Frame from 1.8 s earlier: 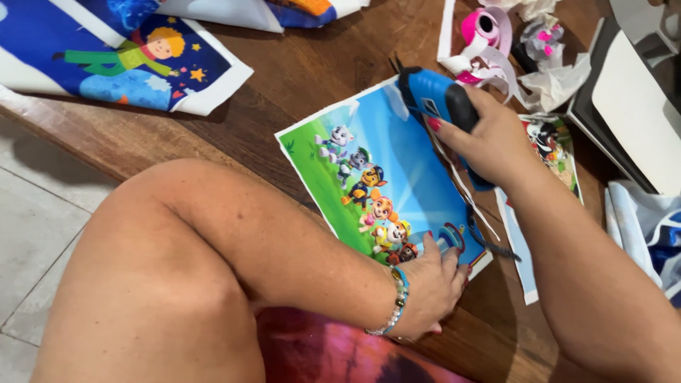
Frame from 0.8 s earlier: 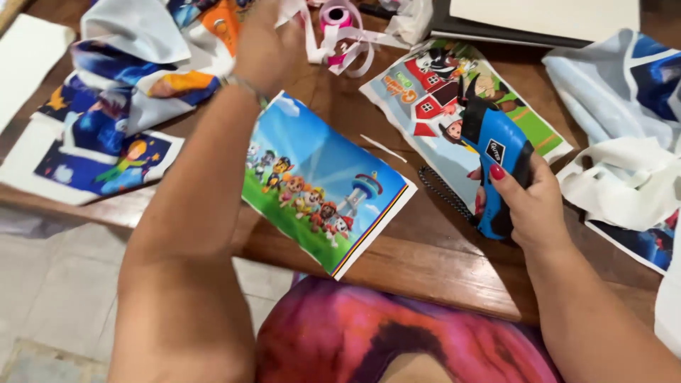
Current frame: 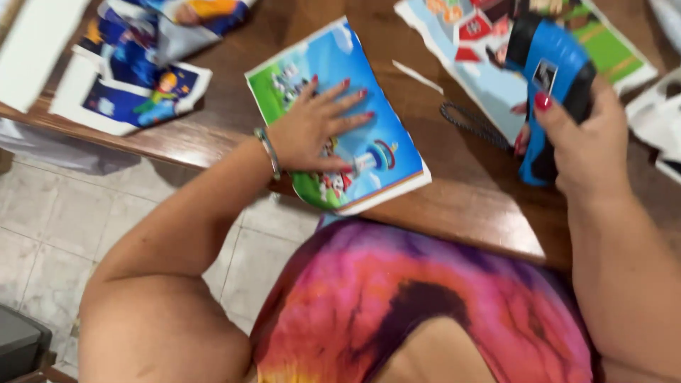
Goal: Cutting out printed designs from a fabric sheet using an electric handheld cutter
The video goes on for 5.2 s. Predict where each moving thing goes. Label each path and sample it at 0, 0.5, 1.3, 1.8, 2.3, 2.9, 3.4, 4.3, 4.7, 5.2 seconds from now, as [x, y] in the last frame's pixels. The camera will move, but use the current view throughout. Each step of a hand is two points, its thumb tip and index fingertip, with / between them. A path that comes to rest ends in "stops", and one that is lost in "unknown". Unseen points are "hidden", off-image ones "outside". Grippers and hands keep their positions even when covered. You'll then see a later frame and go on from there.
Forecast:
blue and black electric cutter: [549, 87] [551, 84] [479, 101] [478, 101] [475, 101] [479, 102] [479, 102] [460, 92] [450, 88] [439, 80]
left hand: [351, 166]/[370, 112] [331, 117]/[329, 73] [387, 148]/[395, 108] [381, 158]/[391, 103] [379, 165]/[393, 112] stops
right hand: [540, 97]/[557, 75] [539, 96]/[556, 73] [487, 132]/[485, 93] [485, 128]/[491, 94] [481, 127]/[481, 90] [487, 125]/[492, 88] [487, 126]/[495, 85] [462, 116]/[473, 77] [456, 112]/[462, 73] [445, 105]/[451, 66]

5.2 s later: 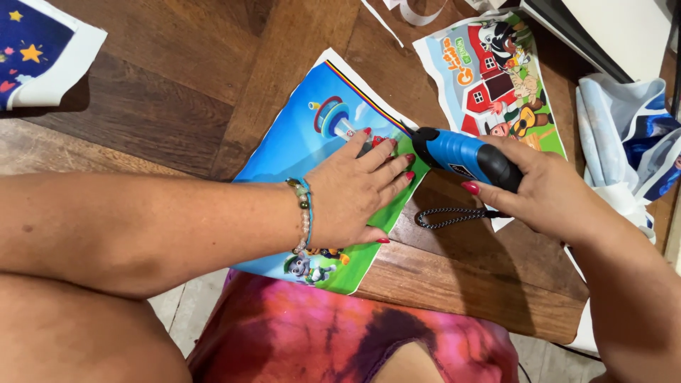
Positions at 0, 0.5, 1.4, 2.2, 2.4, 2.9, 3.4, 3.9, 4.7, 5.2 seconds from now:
blue and black electric cutter: [466, 157] [457, 152] [432, 130] [406, 103] [397, 97] [412, 47] [585, 178] [573, 189] [591, 188] [567, 179]
Paw Patrol fabric print: [328, 178] [328, 178] [330, 184] [329, 184] [330, 183] [330, 181] [321, 201] [337, 188] [352, 169] [343, 172]
fabric offcut strip with colored stripes: hidden hidden hidden hidden hidden [376, 97] [383, 55] outside stops
left hand: [386, 241]/[410, 174] [386, 241]/[410, 175] [384, 240]/[409, 173] [384, 240]/[409, 175] [384, 239]/[407, 175] [392, 239]/[414, 170] [414, 118]/[411, 46] [370, 255]/[379, 190] [339, 236]/[357, 179] outside
right hand: [476, 191]/[477, 144] [467, 185]/[468, 138] [440, 161]/[444, 115] [405, 132]/[408, 87] [393, 125]/[397, 71] [409, 96]/[425, 32] [578, 200]/[584, 170] [560, 218]/[586, 184] [585, 201]/[594, 177] [556, 190]/[568, 171]

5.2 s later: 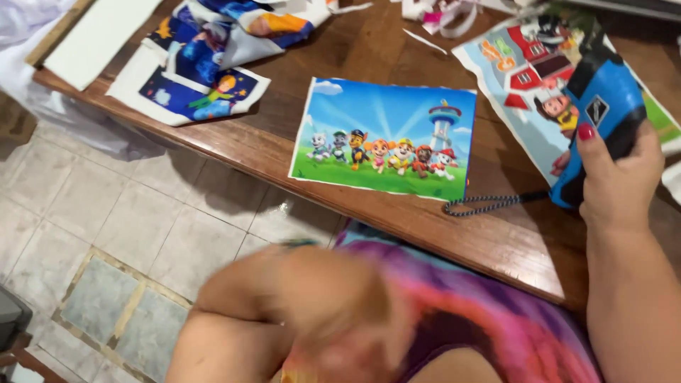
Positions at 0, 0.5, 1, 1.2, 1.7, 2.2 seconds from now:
blue and black electric cutter: [601, 115] [615, 139] [616, 115] [640, 105] [614, 113] outside
Paw Patrol fabric print: [383, 138] [383, 138] [383, 138] [383, 138] [384, 135] [350, 113]
left hand: [398, 353]/[416, 343] [422, 310]/[440, 311] [518, 329]/[537, 317] [552, 321]/[575, 297] [385, 172]/[383, 124] [340, 145]/[355, 103]
right hand: [584, 125]/[609, 110] [609, 115]/[634, 105] [615, 123]/[613, 101] [619, 126]/[629, 108] [608, 124]/[617, 106] [653, 125]/[661, 111]

